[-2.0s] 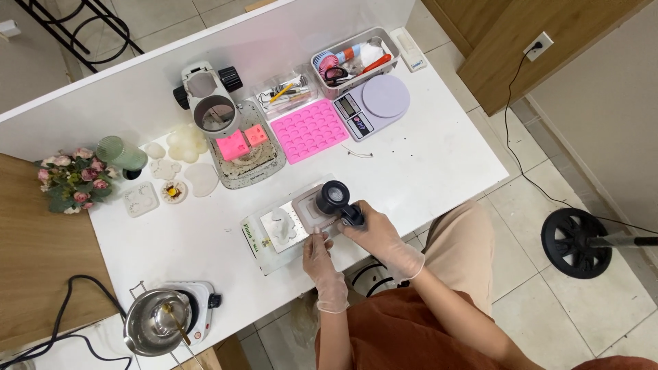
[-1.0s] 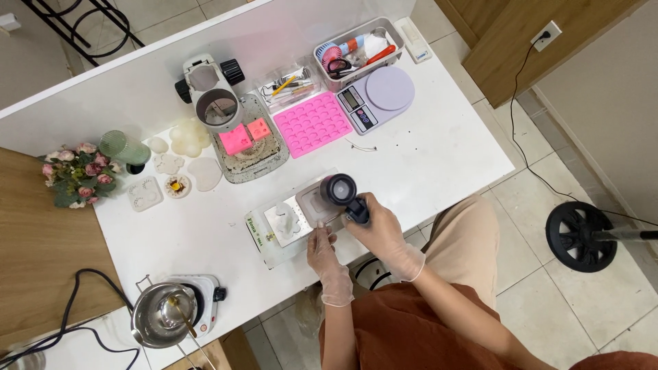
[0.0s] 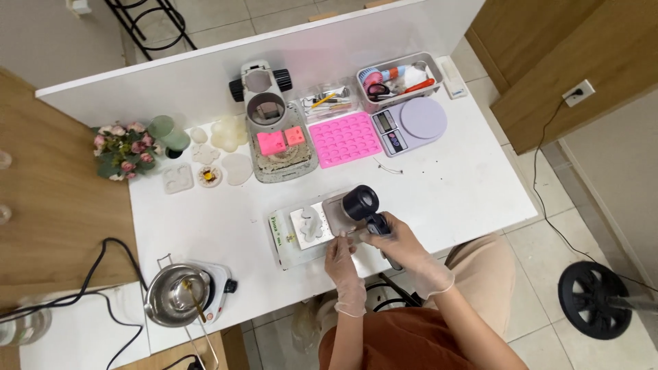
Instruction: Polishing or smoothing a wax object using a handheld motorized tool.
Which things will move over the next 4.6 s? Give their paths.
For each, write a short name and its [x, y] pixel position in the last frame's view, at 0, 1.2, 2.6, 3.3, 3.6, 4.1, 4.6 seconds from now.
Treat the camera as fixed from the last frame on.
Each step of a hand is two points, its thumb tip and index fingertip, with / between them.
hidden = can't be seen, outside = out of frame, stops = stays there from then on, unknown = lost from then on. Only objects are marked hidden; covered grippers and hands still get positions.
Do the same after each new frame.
right hand: [362, 235]/[367, 226] [370, 232]/[380, 218] [379, 235]/[391, 210] [355, 237]/[365, 217] [381, 234]/[392, 215] [362, 231]/[372, 210] [369, 232]/[380, 206]

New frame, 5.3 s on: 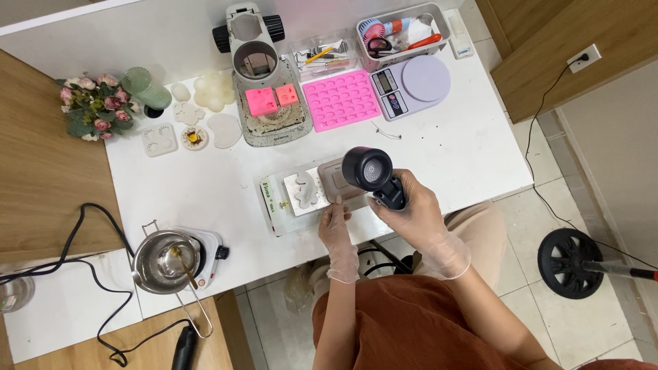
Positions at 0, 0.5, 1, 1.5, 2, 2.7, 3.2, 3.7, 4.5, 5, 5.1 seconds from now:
right hand: [372, 203]/[383, 179] [371, 201]/[383, 183] [387, 192]/[396, 173] [365, 208]/[374, 180] [368, 213]/[349, 199] [373, 209]/[353, 202] [383, 201]/[360, 194] [381, 203]/[360, 194] [386, 202]/[364, 193] stops

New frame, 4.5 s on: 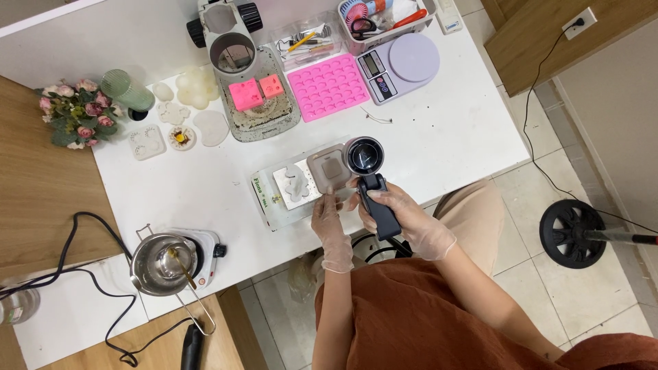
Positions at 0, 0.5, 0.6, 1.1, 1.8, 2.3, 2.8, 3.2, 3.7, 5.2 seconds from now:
left hand: [330, 191]/[334, 194] [330, 191]/[336, 194] [330, 190]/[335, 195] [330, 190]/[335, 195] [328, 192]/[334, 197] [335, 199]/[335, 194] [321, 215]/[323, 209] [318, 217]/[290, 200] [353, 210]/[311, 164] [351, 197]/[327, 181]
right hand: [372, 193]/[351, 184] [372, 191]/[352, 182] [373, 191]/[353, 182] [374, 192]/[355, 184] [366, 185]/[354, 187] [328, 218]/[334, 189] [340, 196]/[347, 166] [345, 202]/[348, 175] [343, 219]/[340, 187] [349, 218]/[342, 187]

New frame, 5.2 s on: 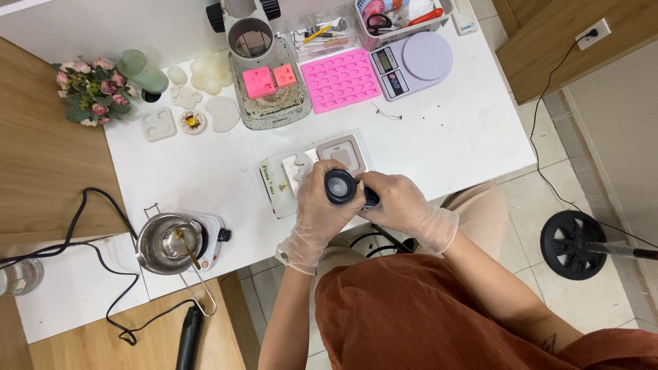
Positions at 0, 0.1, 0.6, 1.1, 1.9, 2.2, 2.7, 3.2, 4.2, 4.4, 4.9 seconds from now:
left hand: [362, 187]/[339, 169] [362, 187]/[340, 169] [361, 182]/[336, 167] [362, 177]/[339, 156] [314, 188]/[260, 159] [311, 200]/[272, 180] [311, 202]/[290, 186] [308, 209]/[291, 198] unknown
right hand: [358, 208]/[353, 177] [359, 207]/[354, 177] [364, 201]/[360, 176] [364, 201]/[362, 174] [337, 178]/[351, 157] [325, 185]/[336, 161] [323, 186]/[334, 159] [329, 180]/[339, 158] [338, 188]/[349, 161] [336, 190]/[348, 162] [335, 179]/[342, 156]

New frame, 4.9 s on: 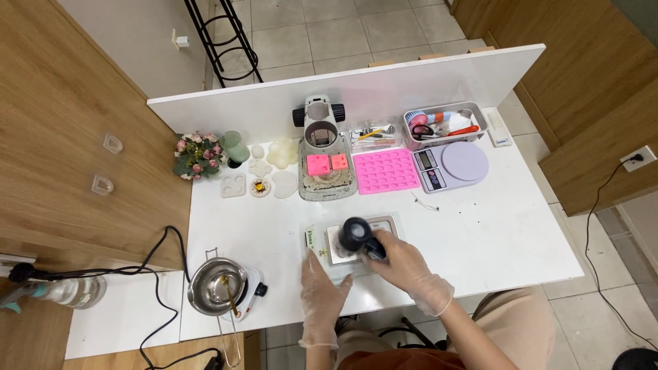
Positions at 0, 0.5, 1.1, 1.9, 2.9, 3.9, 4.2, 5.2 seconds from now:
left hand: [350, 280]/[306, 256] [364, 274]/[320, 246] [362, 262]/[322, 239] [359, 255]/[335, 236] [356, 258]/[334, 233] [355, 253]/[333, 234] stops
right hand: [369, 249]/[377, 230] [370, 261]/[372, 236] [378, 253]/[389, 236] [363, 260]/[373, 244] [353, 279]/[362, 268] [363, 266]/[374, 257] [376, 251]/[388, 248] [366, 269]/[369, 250]

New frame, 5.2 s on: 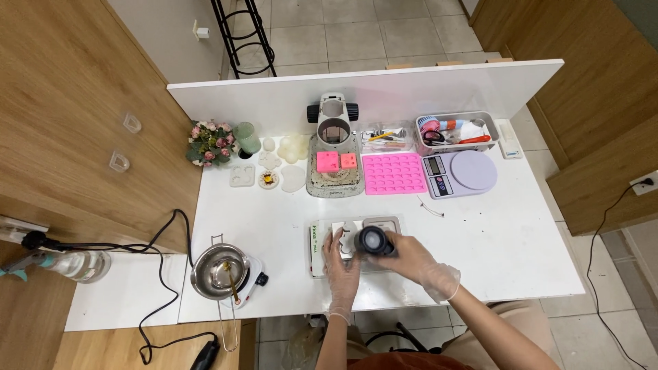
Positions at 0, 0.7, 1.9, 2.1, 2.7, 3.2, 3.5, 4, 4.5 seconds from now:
right hand: [373, 271]/[377, 253] [374, 274]/[381, 257] [372, 255]/[378, 235] [375, 258]/[382, 238] [364, 270]/[368, 252] [353, 282]/[361, 261] [378, 237]/[380, 234] [369, 261]/[374, 242] [380, 251]/[374, 232]

